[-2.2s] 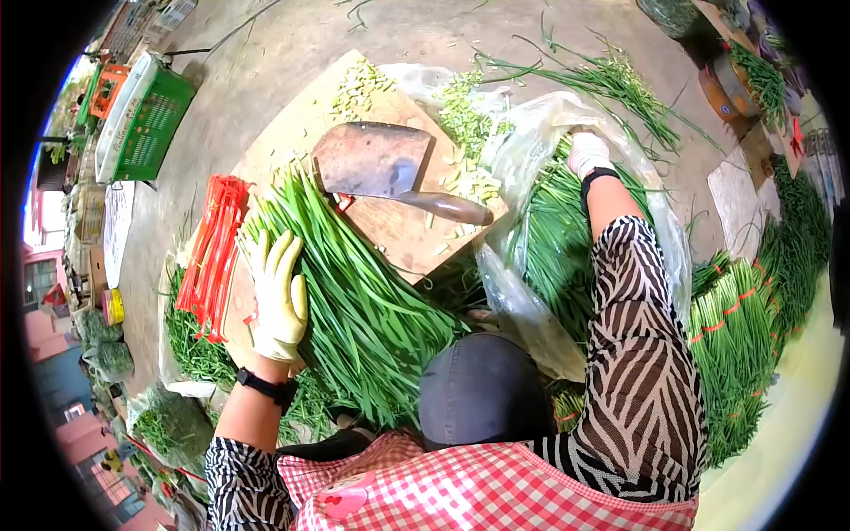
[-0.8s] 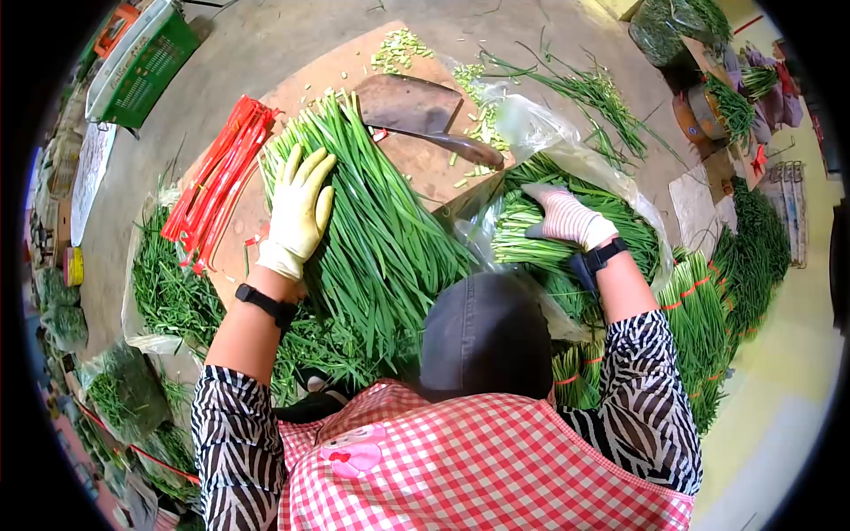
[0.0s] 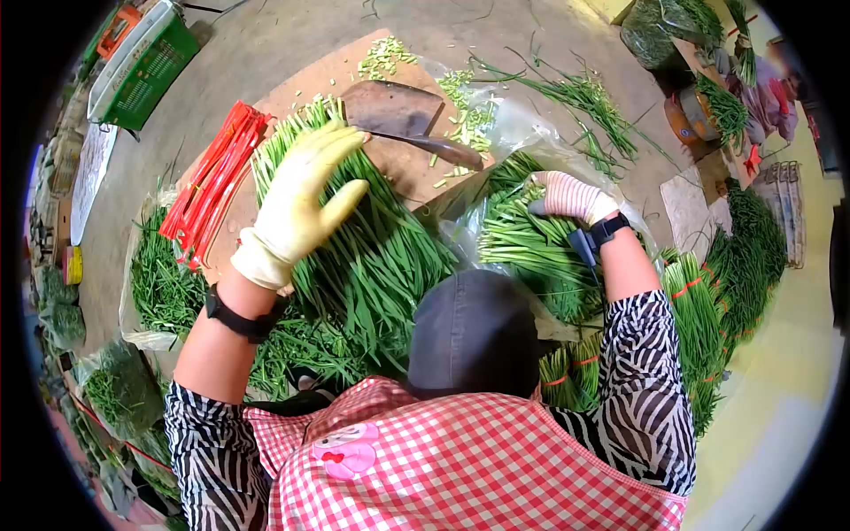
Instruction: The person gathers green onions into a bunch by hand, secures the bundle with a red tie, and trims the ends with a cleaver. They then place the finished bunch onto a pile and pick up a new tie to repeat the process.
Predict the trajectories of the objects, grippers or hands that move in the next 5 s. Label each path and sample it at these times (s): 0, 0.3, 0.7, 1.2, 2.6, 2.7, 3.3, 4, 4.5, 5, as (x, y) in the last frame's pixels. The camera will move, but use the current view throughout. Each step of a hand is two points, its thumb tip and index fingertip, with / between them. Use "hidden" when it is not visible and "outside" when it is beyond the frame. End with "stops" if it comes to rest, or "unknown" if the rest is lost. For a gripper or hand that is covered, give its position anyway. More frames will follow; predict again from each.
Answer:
bunch of green onions: (538, 242) (549, 239) (557, 248) (561, 247) (142, 443) (135, 432) (219, 423) (172, 386) (177, 370) (197, 398)
left hand: (361, 186)/(366, 138) (507, 214)/(495, 192) (547, 202)/(537, 196) (553, 208)/(553, 196) unknown
right hand: (532, 209)/(528, 193) (553, 200)/(550, 179) (554, 202)/(550, 164) (566, 205)/(565, 191) unknown

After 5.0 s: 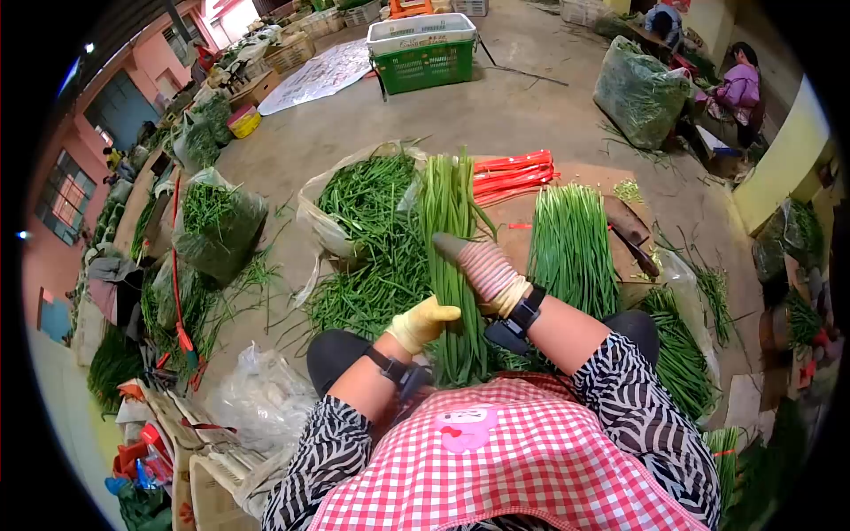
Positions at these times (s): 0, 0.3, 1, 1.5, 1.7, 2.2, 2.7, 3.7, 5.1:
bunch of green onions: (453, 265) (444, 261) (434, 262) (447, 273) (446, 269) (420, 255) (437, 265) (432, 261) (444, 265)
left hand: (459, 312)/(482, 299) (459, 312)/(470, 295) (442, 311)/(447, 302) (446, 327)/(453, 319) (440, 328)/(450, 319) (432, 306)/(439, 295) (443, 321)/(451, 305) (437, 312)/(446, 301) (445, 320)/(452, 307)
right hand: (440, 236)/(434, 236) (448, 207)/(441, 204) (498, 256)/(490, 222) (475, 225)/(473, 203) (476, 217)/(475, 203) (534, 235)/(525, 215) (462, 219)/(473, 201) (590, 127)/(575, 122) (484, 207)/(489, 193)

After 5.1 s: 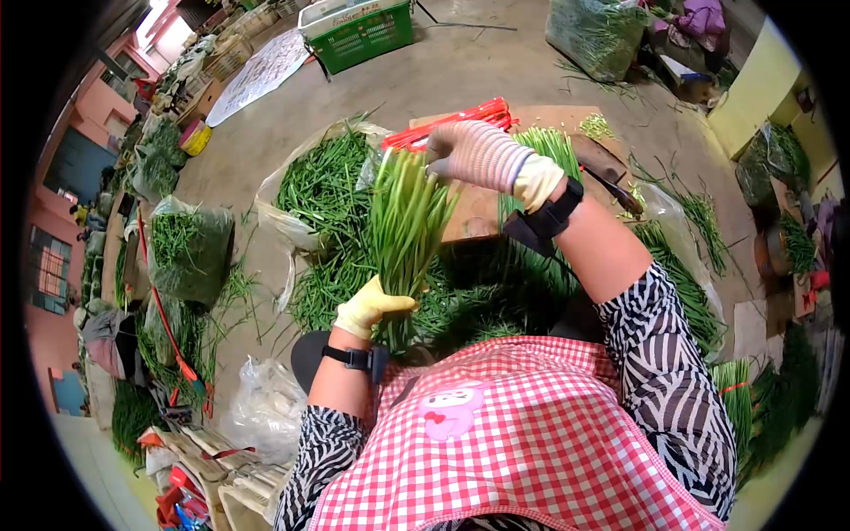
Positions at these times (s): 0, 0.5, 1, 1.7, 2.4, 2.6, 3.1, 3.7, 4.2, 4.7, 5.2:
bunch of green onions: (404, 242) (416, 247) (419, 249) (359, 206) (411, 218) (393, 237) (380, 244) (393, 239) (394, 236) (405, 238) (398, 238)
left hand: (415, 301)/(422, 284) (420, 305)/(430, 283) (419, 306)/(430, 284) (385, 250)/(384, 230) (413, 254)/(433, 228) (415, 289)/(427, 267) (397, 299)/(417, 256) (407, 298)/(426, 258) (409, 284)/(420, 261) (418, 280)/(423, 262) (417, 272)/(419, 252)
right hand: (429, 172)/(433, 156) (453, 192)/(459, 178) (467, 178)/(461, 173) (440, 237)/(431, 213) (391, 229)/(399, 216) (399, 256)/(396, 220) (410, 175)/(409, 173) (406, 185)/(416, 176) (476, 203)/(458, 189) (442, 169)/(447, 148) (436, 207)/(434, 186)

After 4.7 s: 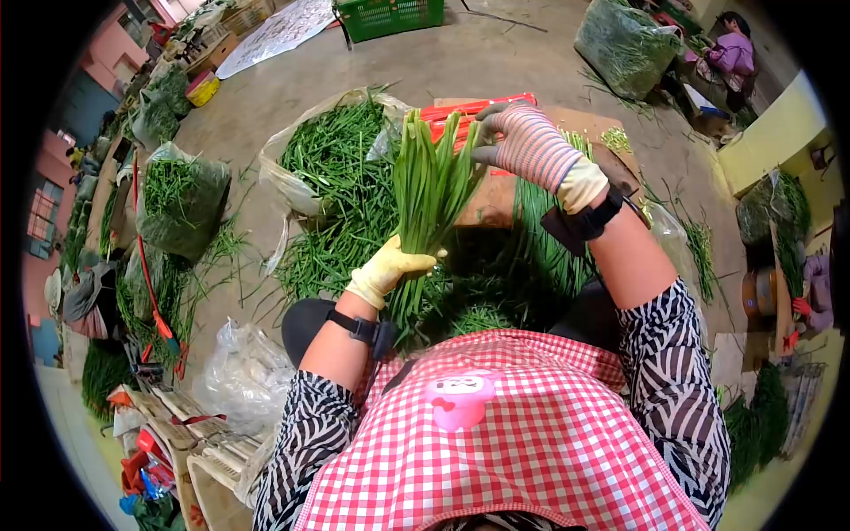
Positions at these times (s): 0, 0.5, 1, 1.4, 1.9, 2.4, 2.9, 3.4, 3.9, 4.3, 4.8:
bunch of green onions: (425, 215) (417, 214) (415, 215) (440, 226) (446, 214) (431, 208) (438, 210) (417, 202) (402, 199) (419, 202) (446, 214)
left hand: (434, 261)/(439, 242) (433, 252)/(437, 232) (428, 257)/(434, 236) (446, 270)/(452, 252) (446, 267)/(459, 239) (442, 248)/(447, 234) (448, 258)/(458, 227) (434, 235)/(442, 210) (420, 229)/(425, 206) (431, 239)/(435, 213) (448, 256)/(453, 231)
right hand: (481, 151)/(488, 131) (477, 187)/(474, 166) (494, 215)/(475, 181) (471, 156)/(471, 139) (506, 90)/(507, 84) (468, 173)/(471, 152) (531, 96)/(525, 100) (459, 229)/(446, 221) (506, 268)/(504, 266) (454, 208)/(446, 180) (475, 151)/(461, 133)

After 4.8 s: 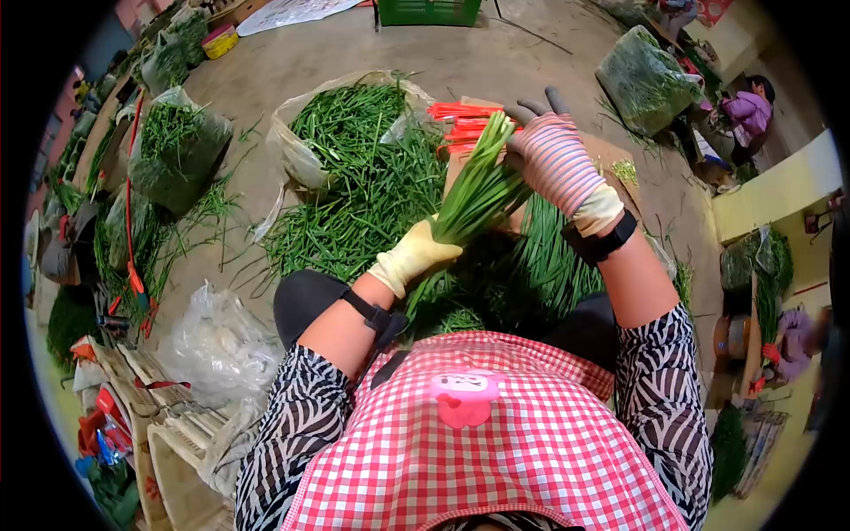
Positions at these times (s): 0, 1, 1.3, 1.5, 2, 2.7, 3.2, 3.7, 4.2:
bunch of green onions: (467, 210) (464, 211) (470, 213) (443, 197) (459, 205) (465, 214) (440, 182) (528, 183) (573, 220)
left hand: (464, 251)/(471, 227) (466, 254)/(477, 219) (466, 254)/(477, 232) (437, 244)/(454, 232) (467, 249)/(477, 219) (456, 264)/(473, 235) (446, 229)/(456, 212) (527, 245)/(504, 183) (462, 238)/(471, 203)
right hand: (513, 154)/(504, 135) (520, 169)/(524, 160) (574, 115)/(581, 110) (674, 110)/(670, 97) (511, 131)/(509, 109) (661, 71)/(656, 70) (538, 217)/(533, 187) (509, 174)/(503, 172) (576, 216)/(533, 192)

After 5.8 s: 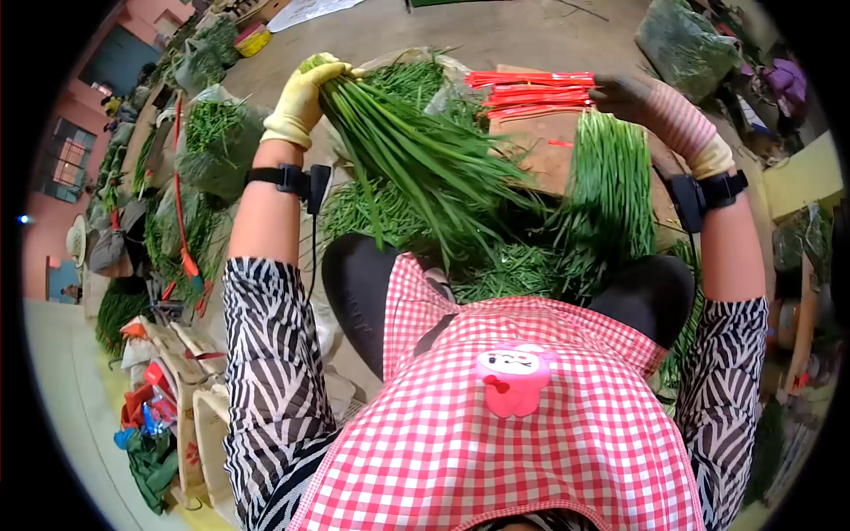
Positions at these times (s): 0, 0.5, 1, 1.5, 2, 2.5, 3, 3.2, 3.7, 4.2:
bunch of green onions: (412, 153) (344, 91) (350, 91) (624, 171) (625, 182) (622, 188) (622, 198) (623, 200) (625, 198) (636, 179)
red tie: (559, 143) (559, 143) (559, 143) (559, 143) (559, 143) (559, 143) (559, 143) (559, 143) (646, 151) (649, 144)
left hand: (336, 64)/(337, 60) (219, 44)/(230, 37) (233, 21)/(247, 17) (658, 81)/(651, 79) (612, 98)/(606, 94) (639, 156)/(643, 150) (644, 163)/(661, 150) (647, 162)/(652, 153) (649, 163)/(643, 155) (633, 125)/(631, 116)
right hand: (613, 100)/(595, 77) (619, 120)/(600, 112) (605, 131)/(586, 128) (609, 147)/(609, 138) (626, 130)/(631, 140) (653, 153)/(648, 157) (647, 168)/(643, 167) (660, 163)/(668, 167) (649, 143)/(645, 151) (644, 142)/(646, 148)

